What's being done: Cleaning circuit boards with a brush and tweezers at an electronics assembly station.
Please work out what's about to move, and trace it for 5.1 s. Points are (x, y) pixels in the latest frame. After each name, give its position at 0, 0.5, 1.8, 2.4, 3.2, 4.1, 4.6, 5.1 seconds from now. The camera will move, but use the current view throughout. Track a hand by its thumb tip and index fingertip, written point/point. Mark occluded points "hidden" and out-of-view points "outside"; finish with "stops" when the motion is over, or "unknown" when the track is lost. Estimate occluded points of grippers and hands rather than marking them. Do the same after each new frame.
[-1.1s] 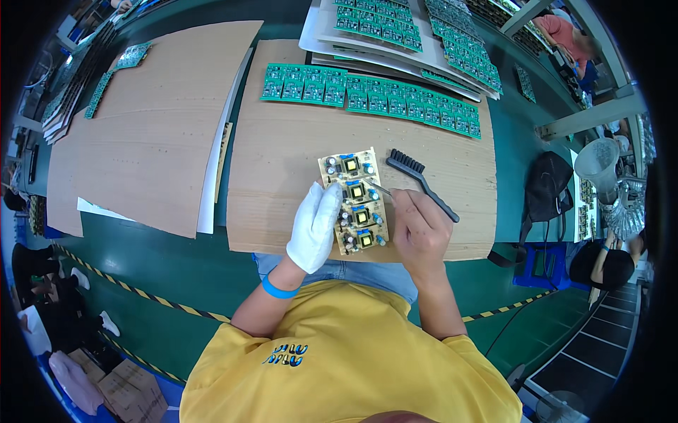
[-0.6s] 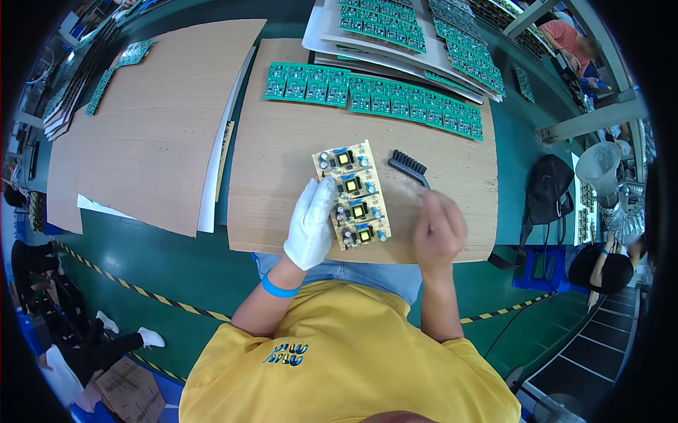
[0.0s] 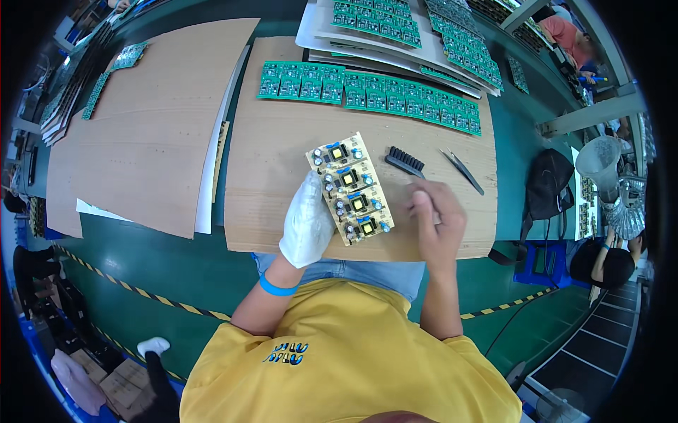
circuit board panel with yellow transformers and green underside: (351, 189) (350, 189) (340, 175) (341, 172) (341, 171) (249, 143) (255, 74) (181, 47)
metal tweezers: (463, 171) (463, 171) (407, 220) (402, 224) (458, 200) (485, 171) stops
left hand: (310, 173)/(343, 156) (315, 178)/(343, 162) (330, 189)/(329, 161) (334, 186)/(330, 162) (333, 183)/(333, 158) (205, 127)/(283, 89) (288, 93)/(255, 59) (192, 56)/(168, 55)
right hand: (418, 194)/(416, 181) (396, 206)/(391, 197) (408, 233)/(406, 212) (377, 215)/(378, 204) (444, 191)/(440, 179) (458, 204)/(465, 188) (476, 222)/(485, 205) (482, 224)/(493, 204)

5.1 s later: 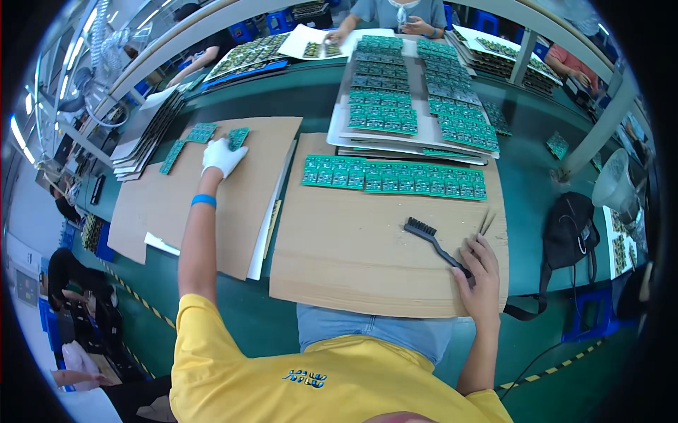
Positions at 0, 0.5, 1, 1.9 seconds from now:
black cleaning brush: (435, 244) (435, 244) (435, 244) (422, 246)
green circuit board panel: (497, 118) (497, 118) (502, 113) (339, 251)
left hand: (245, 150)/(228, 146) (255, 145)/(236, 137) (268, 176)/(251, 151) (354, 273)/(327, 226)
right hand: (459, 269)/(467, 250) (504, 132)/(512, 125) (505, 120)/(528, 117) (409, 256)/(411, 240)

